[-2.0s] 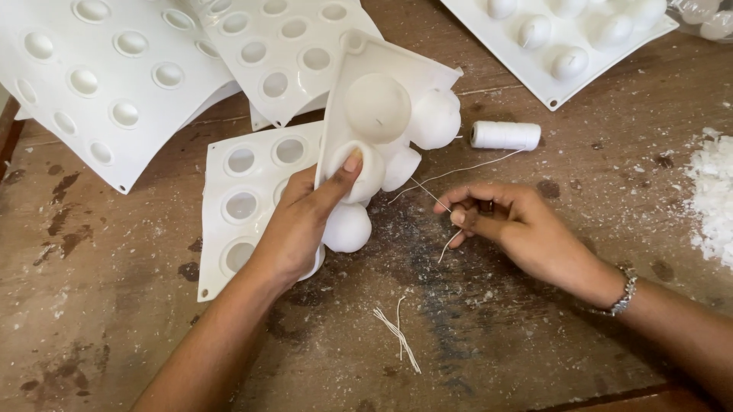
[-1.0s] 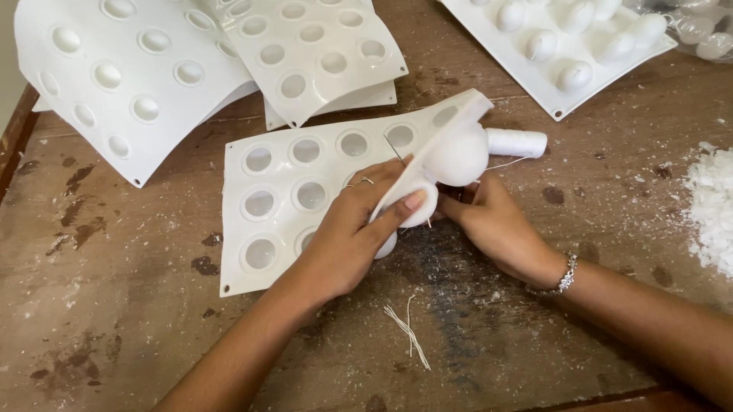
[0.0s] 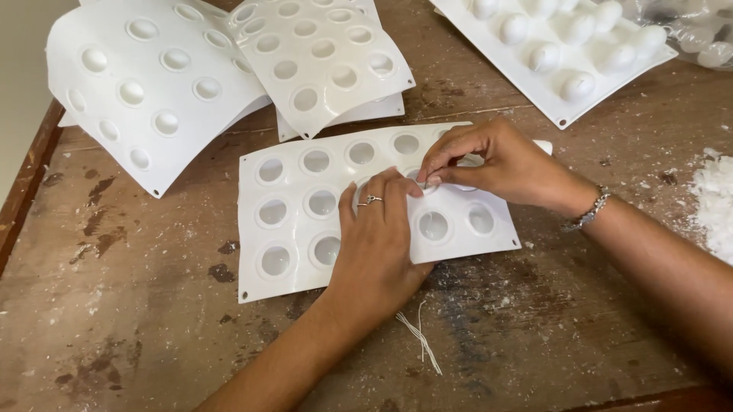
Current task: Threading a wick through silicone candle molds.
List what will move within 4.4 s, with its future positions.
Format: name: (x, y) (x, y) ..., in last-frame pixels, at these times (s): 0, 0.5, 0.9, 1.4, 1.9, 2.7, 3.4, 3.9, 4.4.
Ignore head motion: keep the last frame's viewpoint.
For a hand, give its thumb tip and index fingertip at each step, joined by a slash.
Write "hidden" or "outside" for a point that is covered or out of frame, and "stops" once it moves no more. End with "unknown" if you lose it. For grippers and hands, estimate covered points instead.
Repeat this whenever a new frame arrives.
white silicone candle mold: (366, 206) (370, 202) (363, 202) (352, 180) (361, 195) (381, 198) (389, 203) (387, 220) (375, 227)
metal needle: (421, 183) (431, 139) (415, 131) (558, 15) (538, 72) (513, 143) (715, 125) (447, 157) (423, 185)
short white wick: (433, 183) (442, 138) (423, 138) (414, 215) (413, 237) hidden hidden hidden hidden
left hand: (427, 264)/(415, 185) (431, 246)/(419, 189) (427, 192)/(415, 198) (365, 150)/(372, 162) (392, 161)/(409, 171) (461, 262)/(425, 172) (448, 286)/(441, 202) (419, 336)/(424, 271) (390, 312)/(412, 249)
right hand: (437, 182)/(423, 176) (438, 154)/(425, 157) (416, 145)/(413, 154) (559, 12)/(543, 21) (522, 110)/(527, 124) (468, 192)/(476, 157) (617, 129)/(641, 143) (439, 203)/(443, 184) (433, 228)/(437, 210)

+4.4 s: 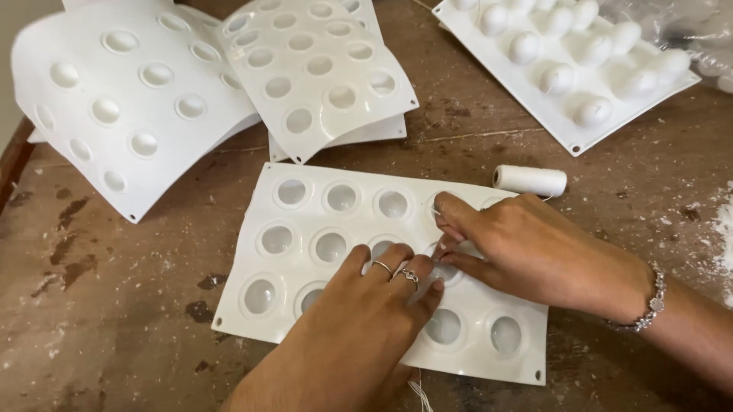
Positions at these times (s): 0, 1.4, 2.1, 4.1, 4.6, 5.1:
white silicone candle mold: (384, 263) (419, 236) (425, 235) (380, 258) (344, 184) (341, 189)
metal needle: (439, 213) (460, 137) (464, 131) hidden hidden hidden
short white wick: hidden (469, 292) hidden (424, 274) (358, 211) (368, 228)
left hand: (399, 365)/(426, 290) (425, 209)/(425, 203) (424, 208)/(424, 205) (274, 177)/(250, 134) (261, 112)/(244, 84) (324, 202)/(333, 144)
right hand: (448, 264)/(454, 243) (465, 171)/(487, 184) (475, 145)/(491, 174) unknown

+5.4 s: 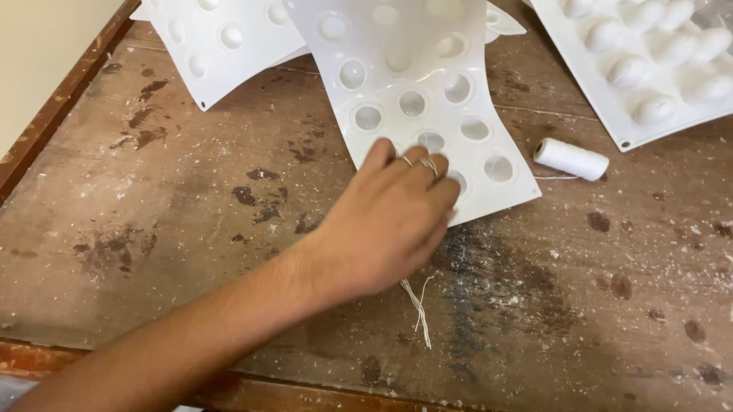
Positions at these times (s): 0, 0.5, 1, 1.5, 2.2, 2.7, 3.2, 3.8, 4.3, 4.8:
metal needle: hidden hidden (504, 245) (471, 209) (469, 213) (467, 230) (462, 220) (482, 232) (478, 226) (460, 223)
short white wick: (438, 149) (454, 149) stops
short white wick: (421, 299) (421, 299) (421, 299) (421, 299) (444, 295) (459, 262) (476, 252) (476, 250) (482, 243) (509, 230)
bunch of cut white wicks: (418, 309) (418, 309) (418, 309) (418, 309) (444, 299) (338, 284) hidden hidden hidden hidden
left hand: (438, 211)/(443, 186) (491, 305)/(483, 246) (496, 266)/(491, 220) (457, 238)/(466, 212) (451, 227)/(464, 224) (447, 246)/(458, 244) (460, 250)/(468, 233) (462, 245)/(468, 220) (465, 242)/(473, 213) (471, 241)/(477, 238)
right hand: (632, 364)/(605, 347) (517, 285)/(492, 270) (515, 225)/(464, 219) (487, 248)/(503, 183) (466, 292)/(463, 274) (492, 262)/(486, 247) (502, 257)/(498, 246) (485, 266)/(478, 247) (487, 261)/(479, 246) (496, 242)/(496, 231)

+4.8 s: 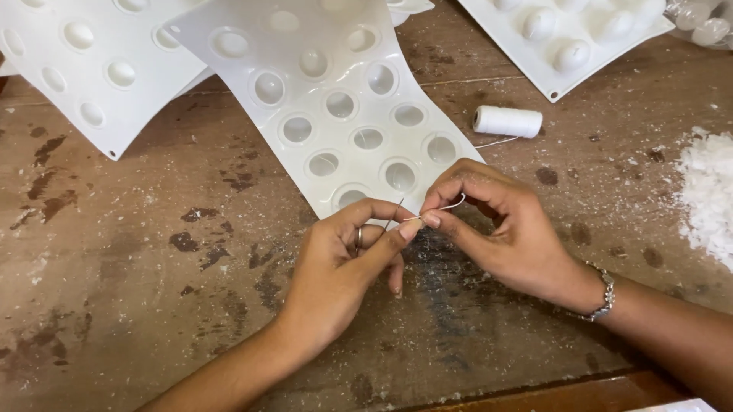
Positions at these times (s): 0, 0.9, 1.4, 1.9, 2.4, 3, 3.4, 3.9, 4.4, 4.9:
metal needle: (392, 215) (400, 233) (400, 224) (420, 249) (436, 235) (426, 241) (419, 241) (423, 248) stops
short white wick: (441, 208) (418, 254) (434, 216) (420, 243) (463, 205) (448, 214) (434, 222) (428, 235) stops
left hand: (405, 231)/(413, 224) (415, 239)/(409, 254) (412, 238)/(428, 267) (426, 259)/(452, 284) (394, 270)/(441, 228) (425, 273)/(444, 242) (424, 259)/(435, 238) (426, 270)/(431, 247) stops
right hand: (432, 224)/(429, 213) (428, 251)/(420, 229) (448, 229)/(442, 214) (441, 245)/(431, 233) (467, 191)/(456, 175) (456, 202)/(444, 189) (452, 239)/(450, 221) (445, 247)/(442, 233) stops

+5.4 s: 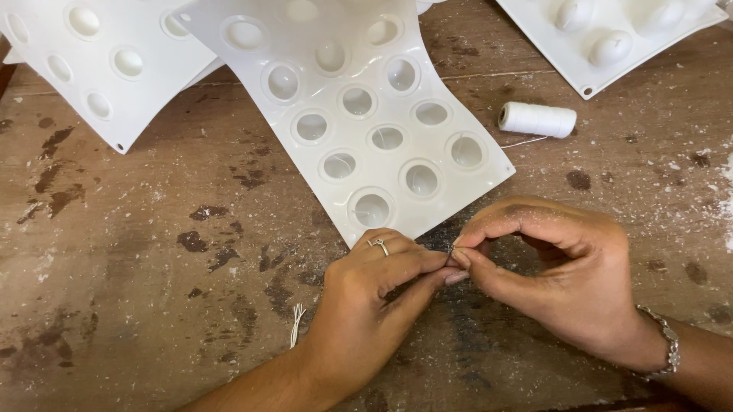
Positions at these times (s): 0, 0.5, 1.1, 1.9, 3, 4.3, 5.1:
white silicone candle mold: (357, 102) (357, 102) (357, 102) (357, 102) (357, 102) (363, 147) (357, 148)
metal needle: (448, 256) (445, 256) (448, 254) (447, 258) (448, 257) (487, 191) (457, 205)
short white wick: (454, 246) (450, 245) (455, 242) (426, 240) (447, 243) (495, 218) (491, 258)
left hand: (449, 282)/(452, 260) (446, 279)/(449, 254) (440, 278)/(445, 257) (443, 277)/(451, 265) (443, 283)/(446, 268) (405, 250)/(425, 162) (376, 163)/(372, 148)
right hand: (468, 259)/(467, 240) (466, 257)/(463, 240) (468, 251)/(459, 224) (470, 279)/(494, 266) (484, 253)/(464, 237) (507, 204)/(494, 179) (521, 239)/(482, 220)

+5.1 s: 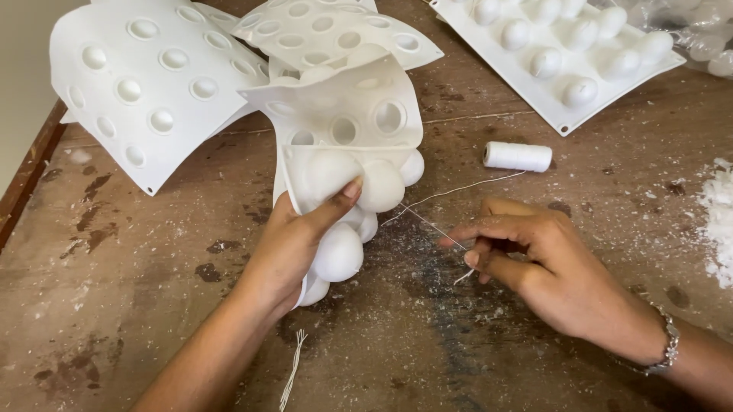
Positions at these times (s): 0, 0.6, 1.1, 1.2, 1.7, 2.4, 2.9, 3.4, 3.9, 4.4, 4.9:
white silicone candle mold: (344, 177) (340, 172) (340, 170) (340, 170) (341, 174) (351, 187) (348, 193) (348, 193) (343, 188) (349, 181) (346, 200)
metal needle: (433, 227) (426, 225) (425, 215) (428, 215) (435, 225) (393, 184) (402, 195) (400, 205) (389, 159) (400, 129) (393, 136)
short white wick: (465, 275) (465, 283) (462, 265) (463, 263) (441, 248) hidden hidden hidden hidden (429, 241) hidden
left hand: (354, 189)/(355, 178) (365, 199)/(367, 197) (389, 225)/(387, 192) (392, 231)/(395, 197) (394, 260)/(393, 186) (375, 281)/(406, 194) (374, 287)/(407, 202) (377, 292)/(412, 212) (375, 273)/(405, 212) (383, 259)/(387, 213) (351, 305)/(397, 233)
right hand: (491, 256)/(456, 240) (478, 267)/(448, 243) (468, 252)/(439, 226) (466, 250)/(438, 223) (449, 240)/(434, 217) (445, 245)/(428, 223) (437, 201)/(421, 188) (403, 215)/(414, 210) (389, 173)/(401, 178) (391, 131)/(390, 139) (405, 146)/(405, 152)

